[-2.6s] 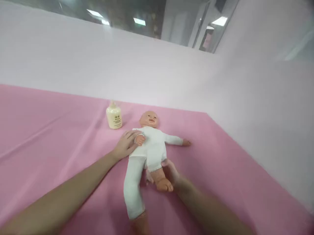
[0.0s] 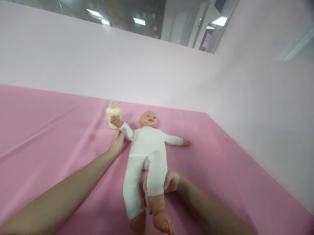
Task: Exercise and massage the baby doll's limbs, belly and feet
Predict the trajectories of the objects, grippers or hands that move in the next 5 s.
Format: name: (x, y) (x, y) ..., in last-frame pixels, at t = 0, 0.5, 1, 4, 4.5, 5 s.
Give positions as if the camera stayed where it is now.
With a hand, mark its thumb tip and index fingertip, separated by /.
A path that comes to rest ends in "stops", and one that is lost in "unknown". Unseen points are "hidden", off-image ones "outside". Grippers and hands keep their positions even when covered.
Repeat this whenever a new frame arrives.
baby doll in white outfit: (148, 149) (148, 148) (148, 147) (149, 151) (155, 152) (151, 146)
left hand: (125, 129)/(127, 128) (138, 142)/(141, 133) (136, 138)/(137, 131) (96, 219)/(106, 211) (124, 176)/(130, 189) unknown

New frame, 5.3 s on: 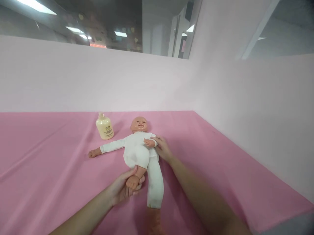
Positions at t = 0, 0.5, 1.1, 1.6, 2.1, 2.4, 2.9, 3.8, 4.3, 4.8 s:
left hand: (138, 166)/(142, 177) (105, 233)/(123, 230) (124, 164)/(133, 179) (131, 160)/(138, 174) (119, 187)/(133, 196) (117, 220)/(133, 217) (116, 168)/(125, 185) (116, 189)/(129, 201) (106, 230)/(131, 220) (116, 179)/(122, 193)
right hand: (156, 145)/(152, 138) (166, 135)/(165, 134) (157, 140)/(157, 134) (155, 144)/(151, 138) (161, 137)/(162, 133) (167, 135)/(165, 134) (164, 135)/(165, 130) (159, 137)/(165, 128) (168, 135)/(175, 130) (158, 138)/(161, 129)

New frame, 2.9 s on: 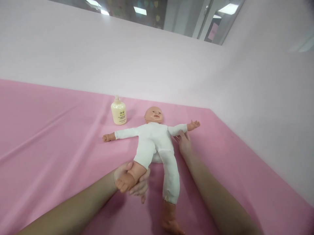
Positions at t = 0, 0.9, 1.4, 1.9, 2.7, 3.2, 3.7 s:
left hand: (132, 160)/(140, 179) (133, 184)/(145, 197) (120, 222)/(144, 216) (132, 172)/(137, 188) (143, 176)/(147, 185) (118, 227)/(133, 226) (136, 160)/(141, 174)
right hand: (182, 131)/(181, 126) (177, 134)/(184, 124) (185, 132)/(193, 128) (175, 134)/(179, 125) (171, 137)/(171, 128) (188, 131)/(182, 127) (186, 130)/(190, 125)

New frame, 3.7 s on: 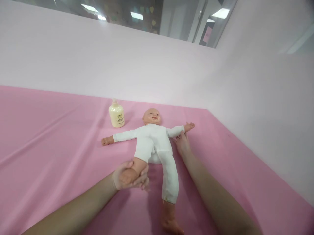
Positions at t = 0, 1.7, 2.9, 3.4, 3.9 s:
left hand: (134, 162)/(139, 175) (126, 192)/(138, 201) unknown
right hand: (183, 131)/(187, 125) (177, 133)/(185, 125) (185, 132)/(183, 130) unknown

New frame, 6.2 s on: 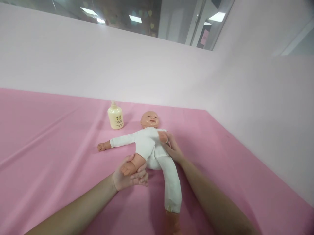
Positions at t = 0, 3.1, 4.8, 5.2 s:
left hand: (135, 153)/(137, 171) (132, 159)/(137, 177) unknown
right hand: (165, 143)/(164, 133) (167, 139)/(167, 130) (175, 135)/(178, 128) (165, 143)/(166, 134)

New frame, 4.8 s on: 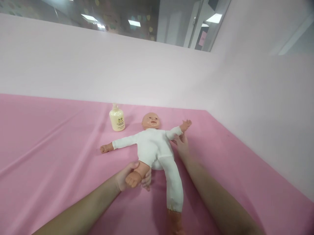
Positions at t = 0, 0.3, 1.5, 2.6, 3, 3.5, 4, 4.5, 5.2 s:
right hand: (175, 135)/(179, 128) (166, 143)/(167, 135) (178, 134)/(178, 130) (179, 134)/(179, 131) (180, 134)/(180, 130) (167, 143)/(165, 134) (173, 137)/(172, 131) (181, 134)/(177, 133) (166, 143)/(167, 136)

